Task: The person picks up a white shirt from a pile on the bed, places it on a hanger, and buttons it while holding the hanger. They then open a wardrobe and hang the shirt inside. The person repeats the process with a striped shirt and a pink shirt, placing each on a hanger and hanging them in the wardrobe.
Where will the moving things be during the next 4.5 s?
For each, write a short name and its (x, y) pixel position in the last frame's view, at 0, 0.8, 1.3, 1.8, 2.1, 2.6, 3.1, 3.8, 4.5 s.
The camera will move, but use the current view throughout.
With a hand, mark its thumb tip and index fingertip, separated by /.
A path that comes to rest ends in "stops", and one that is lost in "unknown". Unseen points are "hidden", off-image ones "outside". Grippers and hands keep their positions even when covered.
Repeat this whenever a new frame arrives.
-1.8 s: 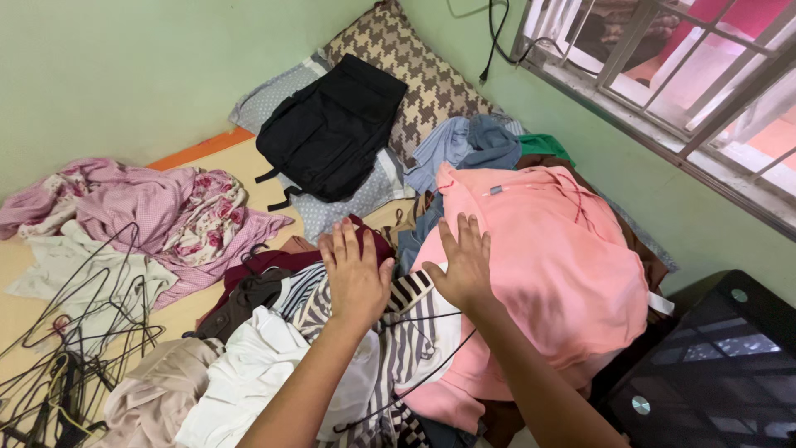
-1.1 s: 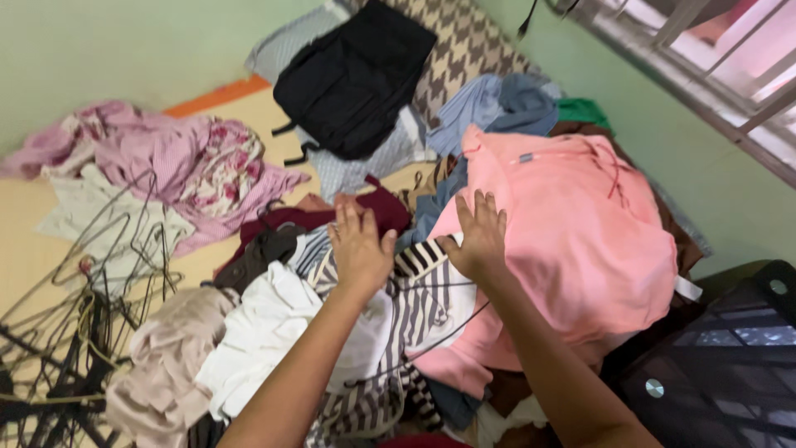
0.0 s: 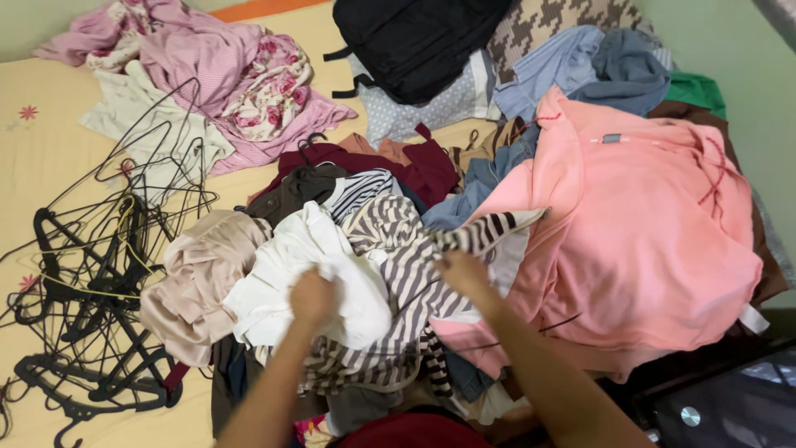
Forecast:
white button-up shirt: (308, 280) outside hidden outside hidden outside outside hidden outside
black wire hanger: (504, 314) outside outside outside hidden outside outside outside hidden
left hand: (334, 276)/(318, 276) (111, 419)/(200, 398) unknown
right hand: (433, 264)/(442, 268) (286, 436)/(296, 386) outside unknown

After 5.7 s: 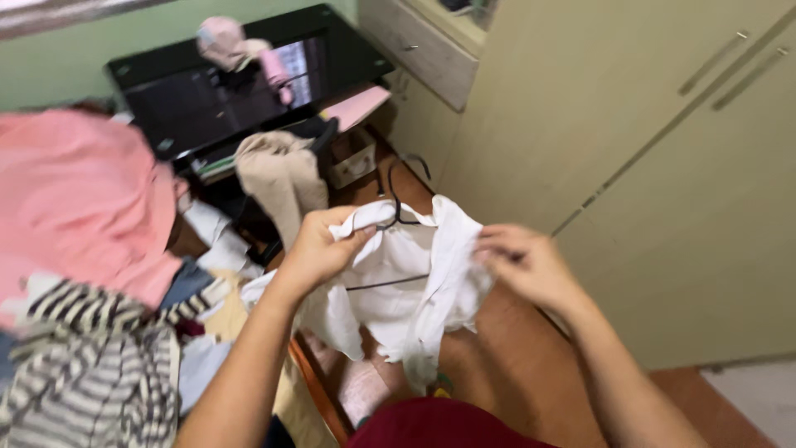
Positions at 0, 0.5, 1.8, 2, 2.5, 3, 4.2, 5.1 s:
white button-up shirt: (400, 284) (535, 245) (570, 176) (563, 175) (576, 165) (598, 180) (601, 177) (595, 162)
black wire hanger: (396, 249) (572, 198) (641, 110) stops
left hand: (377, 231)/(384, 219) (492, 176)/(500, 170) (526, 217)/(520, 218) (525, 220)/(521, 221) (543, 214)/(536, 213) (548, 188)/(544, 191) (564, 197)/(565, 202) (572, 186)/(570, 187)
right hand: (477, 265)/(472, 242) (634, 222)/(635, 217) (590, 201)/(600, 197) (587, 185)/(587, 203) (652, 196)/(629, 191) (590, 240)/(582, 237) (589, 185)/(589, 190) (583, 187)/(576, 189)

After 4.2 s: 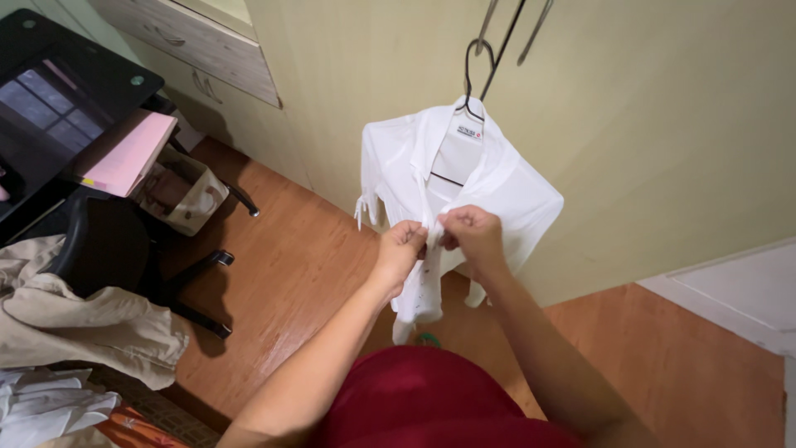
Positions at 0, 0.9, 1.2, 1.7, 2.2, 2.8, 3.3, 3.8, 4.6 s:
white button-up shirt: (454, 199) (442, 184) (444, 185) (441, 185) (447, 182) stops
left hand: (425, 229)/(429, 233) (428, 219)/(427, 218) (430, 221)/(428, 224) (420, 221)/(419, 219) (426, 226)/(425, 221) (425, 227)/(425, 226) (416, 232)/(416, 232) (430, 241)/(429, 236) (415, 247)/(414, 247)
right hand: (443, 216)/(446, 221) (439, 219)/(433, 219) (437, 218)/(433, 219) (440, 217)/(441, 221) (442, 219)/(441, 223) (434, 225)/(435, 228) (435, 221)/(433, 227) (429, 218)/(426, 220) (439, 236)/(443, 241)

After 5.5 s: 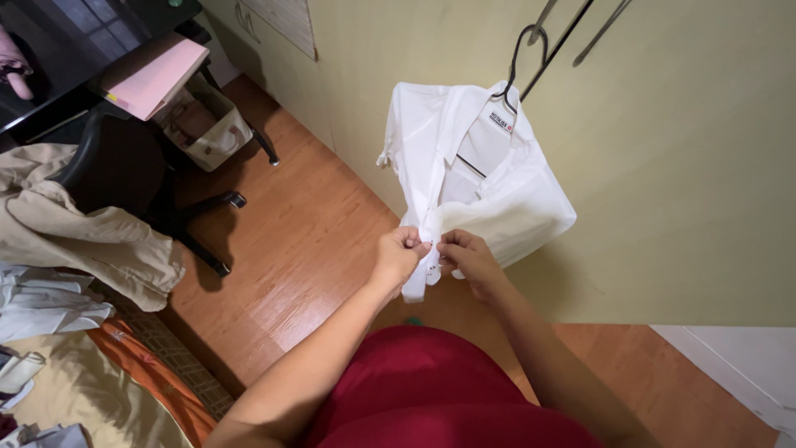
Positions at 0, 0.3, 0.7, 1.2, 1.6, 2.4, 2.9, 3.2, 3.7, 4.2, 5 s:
left hand: (429, 244)/(426, 244) (428, 243)/(426, 243) (428, 238)/(426, 238) (426, 236)/(428, 234) (432, 239)/(429, 239) (419, 242)/(415, 236) (418, 236)/(413, 231) (414, 232)/(411, 230) (415, 236)/(417, 231) (422, 226)/(419, 224) (423, 231)/(423, 226)
right hand: (438, 245)/(438, 247) (439, 243)/(443, 247) (438, 238)/(441, 241) (440, 235)/(444, 242) (438, 239)/(440, 243) (430, 233)/(431, 244) (431, 228)/(428, 234) (429, 227)/(426, 228) (433, 229)/(428, 236) (435, 229)/(434, 228) (437, 224)/(436, 226)

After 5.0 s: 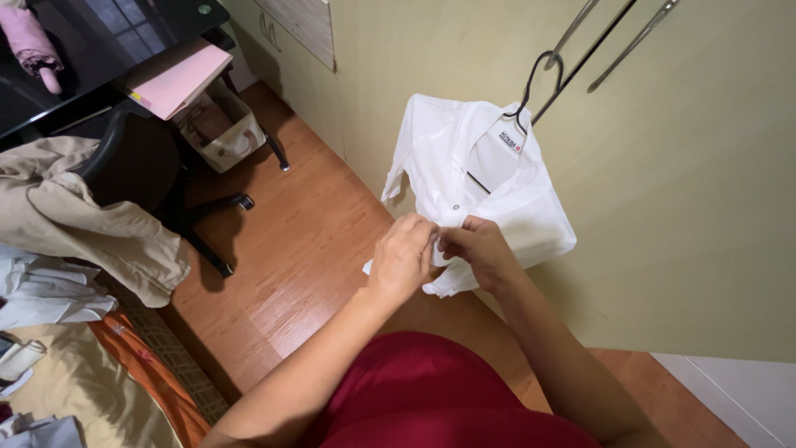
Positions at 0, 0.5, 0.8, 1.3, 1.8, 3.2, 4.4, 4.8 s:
white button-up shirt: (479, 187) (478, 186) (477, 188) (477, 187) (478, 189) (475, 192) (444, 194) (437, 212)
left hand: (432, 237)/(433, 232) (432, 236)/(431, 226) (430, 229)/(423, 227) (433, 248)/(427, 244) (429, 250)/(430, 239) (435, 231)/(434, 245) (418, 228)/(417, 230) (428, 236)/(432, 234)

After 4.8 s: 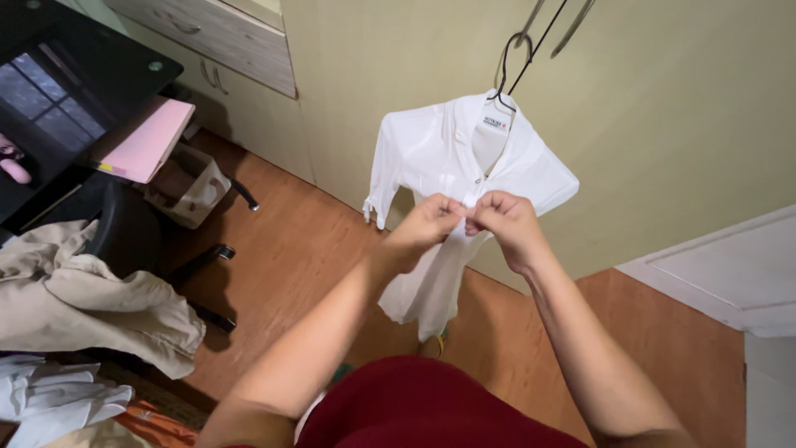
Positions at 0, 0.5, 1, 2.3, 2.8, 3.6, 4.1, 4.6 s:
white button-up shirt: (466, 189) (483, 178) (499, 189) (482, 205) stops
left hand: (465, 212)/(465, 211) (479, 223)/(489, 222) (498, 214)/(503, 218) (451, 281)/(445, 289) (459, 284)/(458, 287) (469, 290)/(465, 286) (470, 290)/(465, 288) (473, 298)/(470, 300)
right hand: (473, 210)/(475, 214) (482, 220)/(481, 214) (500, 247)/(508, 223) (491, 275)/(487, 274) (479, 285)/(477, 286) (477, 280)/(472, 281) (475, 282)/(473, 281) (472, 285)/(469, 291)

